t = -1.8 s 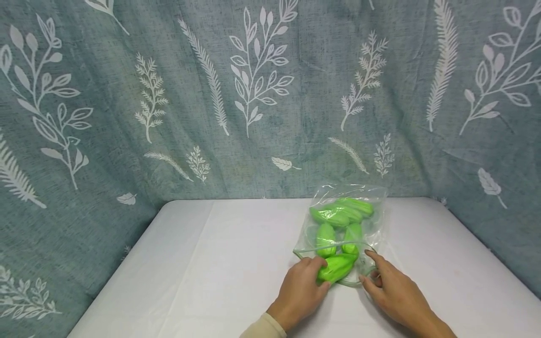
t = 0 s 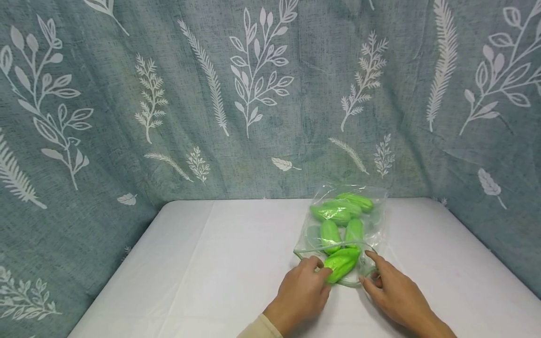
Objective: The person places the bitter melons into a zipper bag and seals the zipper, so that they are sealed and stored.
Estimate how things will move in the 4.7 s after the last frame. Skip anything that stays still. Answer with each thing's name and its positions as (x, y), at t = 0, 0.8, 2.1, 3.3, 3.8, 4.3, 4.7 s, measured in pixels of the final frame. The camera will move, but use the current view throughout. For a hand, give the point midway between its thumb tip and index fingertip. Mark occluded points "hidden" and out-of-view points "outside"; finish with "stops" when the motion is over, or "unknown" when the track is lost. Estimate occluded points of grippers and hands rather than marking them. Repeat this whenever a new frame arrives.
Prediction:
green bitter melon: (341, 264) (341, 264) (350, 258) (356, 253) stops
left hand: (332, 275) (343, 297) (353, 286) (352, 279) (353, 279) (349, 282) (343, 280)

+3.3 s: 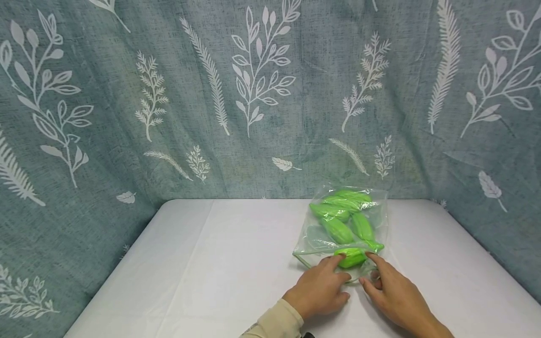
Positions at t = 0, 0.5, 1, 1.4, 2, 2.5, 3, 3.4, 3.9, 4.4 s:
left hand: (352, 281) (353, 280) (349, 283) (343, 281) (341, 283) (344, 284) (350, 285) (360, 282) (371, 273) (379, 272)
right hand: (364, 262) (365, 262) (368, 266) (369, 267) (372, 273) (379, 270) (385, 274) (390, 280) stops

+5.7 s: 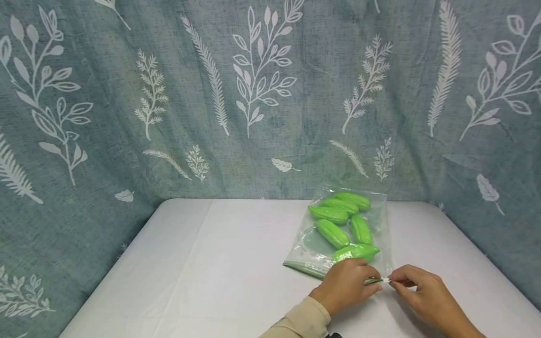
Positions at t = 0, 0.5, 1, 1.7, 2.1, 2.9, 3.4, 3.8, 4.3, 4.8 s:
left hand: (383, 278) (384, 275) (385, 274) (378, 272) (377, 271) (368, 269) (362, 269) (357, 268) (352, 267) (351, 267)
right hand: (391, 279) (391, 278) (389, 277) (386, 275) (382, 276) (384, 275) (384, 275) (384, 275) (385, 275) (379, 273)

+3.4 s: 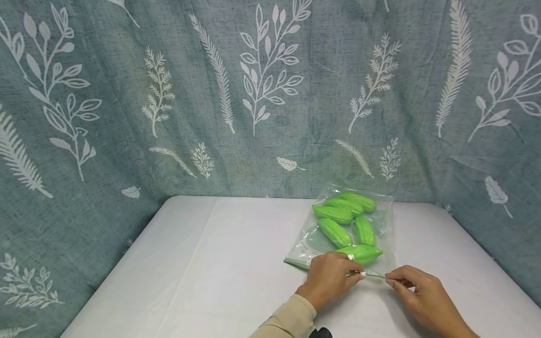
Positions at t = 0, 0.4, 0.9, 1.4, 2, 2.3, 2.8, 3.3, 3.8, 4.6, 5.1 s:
left hand: (367, 269) (362, 269) (357, 268) (355, 267) (351, 265) (344, 263) (336, 261) (331, 261) (322, 259) (315, 257) (309, 255)

